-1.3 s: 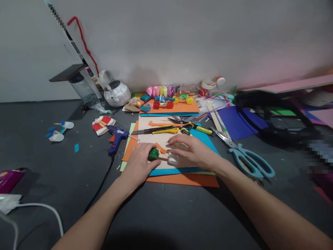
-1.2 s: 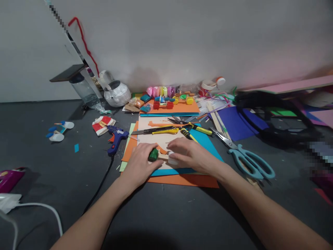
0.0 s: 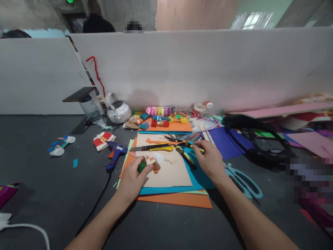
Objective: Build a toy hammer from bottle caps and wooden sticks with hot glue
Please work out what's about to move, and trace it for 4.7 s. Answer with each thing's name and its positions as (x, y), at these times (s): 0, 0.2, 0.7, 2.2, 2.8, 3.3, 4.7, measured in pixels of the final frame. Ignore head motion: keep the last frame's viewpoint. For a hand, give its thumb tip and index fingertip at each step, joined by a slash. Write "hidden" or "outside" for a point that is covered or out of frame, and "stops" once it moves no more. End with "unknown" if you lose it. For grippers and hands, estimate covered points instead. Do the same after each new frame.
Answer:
toy hammer of green and white caps and wooden sticks: (150, 162) (148, 158) (144, 156) (138, 144) (89, 132) (69, 136) (77, 145)
left hand: (151, 163)/(149, 162) (152, 164)/(149, 159) (147, 164)/(142, 154) (139, 156)/(135, 145) (99, 146)/(95, 137) (76, 146)/(74, 141) (76, 150)/(80, 148)
right hand: (194, 145)/(193, 146) (194, 145)/(192, 146) (185, 149)/(182, 148) (167, 163)/(163, 160) (146, 150)/(143, 147) (117, 131)/(118, 127) unknown

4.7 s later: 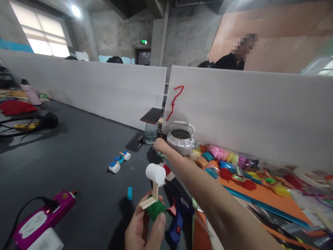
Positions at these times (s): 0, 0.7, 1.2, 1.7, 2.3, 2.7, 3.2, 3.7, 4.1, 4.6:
toy hammer of green and white caps and wooden sticks: (155, 192) (159, 193) (157, 191) (182, 225) outside outside outside outside outside outside
pliers with yellow and black handles: (295, 249) (295, 249) (295, 249) (295, 249) (295, 249) (295, 249) outside outside outside hidden
short orange paper strip: hidden hidden hidden (237, 224) hidden outside hidden hidden hidden outside
left hand: (160, 207)/(153, 195) (168, 209)/(158, 195) (164, 208)/(156, 196) outside/(188, 226) unknown

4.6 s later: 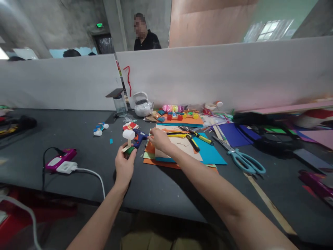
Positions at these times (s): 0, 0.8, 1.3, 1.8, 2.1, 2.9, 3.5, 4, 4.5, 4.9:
toy hammer of green and white caps and wooden sticks: (129, 142) (124, 144) (132, 139) (154, 138) (150, 140) (155, 143) stops
blue hot glue gun: (140, 138) (151, 133) (161, 129) (199, 142) (180, 152) (176, 154) (175, 155) stops
left hand: (135, 148)/(130, 143) (132, 147)/(124, 142) (140, 145)/(134, 139) (154, 145)/(152, 138) (151, 147)/(150, 140) (151, 150)/(152, 142) stops

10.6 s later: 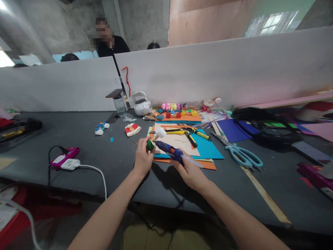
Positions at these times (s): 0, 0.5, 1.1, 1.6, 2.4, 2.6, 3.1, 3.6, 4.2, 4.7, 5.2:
right hand: (172, 159)/(173, 161) (173, 157)/(172, 159) (178, 154)/(176, 165) stops

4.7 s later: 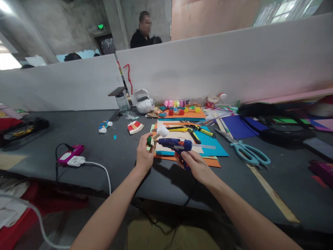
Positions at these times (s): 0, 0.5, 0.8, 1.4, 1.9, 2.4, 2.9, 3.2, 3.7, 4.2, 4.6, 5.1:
toy hammer of green and white caps and wooden sticks: (156, 136) (157, 137) (156, 136) (156, 137) (156, 137) (156, 137) (156, 137) (156, 137) (156, 137) (157, 138) (150, 134) (115, 127)
blue hot glue gun: (176, 144) (176, 145) (176, 145) (176, 146) (176, 146) (176, 146) (177, 146) (177, 146) (177, 146) (177, 145) (180, 141) (155, 131)
left hand: (154, 143)/(153, 134) (154, 143)/(154, 134) (153, 143)/(153, 134) (152, 145)/(153, 134) (151, 146)/(153, 134) (152, 146)/(153, 134) (152, 146)/(153, 134) (152, 146)/(154, 134) (152, 145)/(154, 134) (154, 144)/(155, 135) (150, 141)/(148, 134) (121, 132)/(114, 130)
right hand: (180, 150)/(178, 161) (180, 150)/(180, 162) (180, 151)/(182, 164) (180, 152)/(184, 165) (181, 151)/(180, 165) (181, 151)/(183, 164) (181, 151)/(180, 164) (181, 151)/(178, 164) (180, 150)/(183, 165) (180, 150)/(182, 164) (183, 145)/(176, 153) (153, 125)/(150, 130)

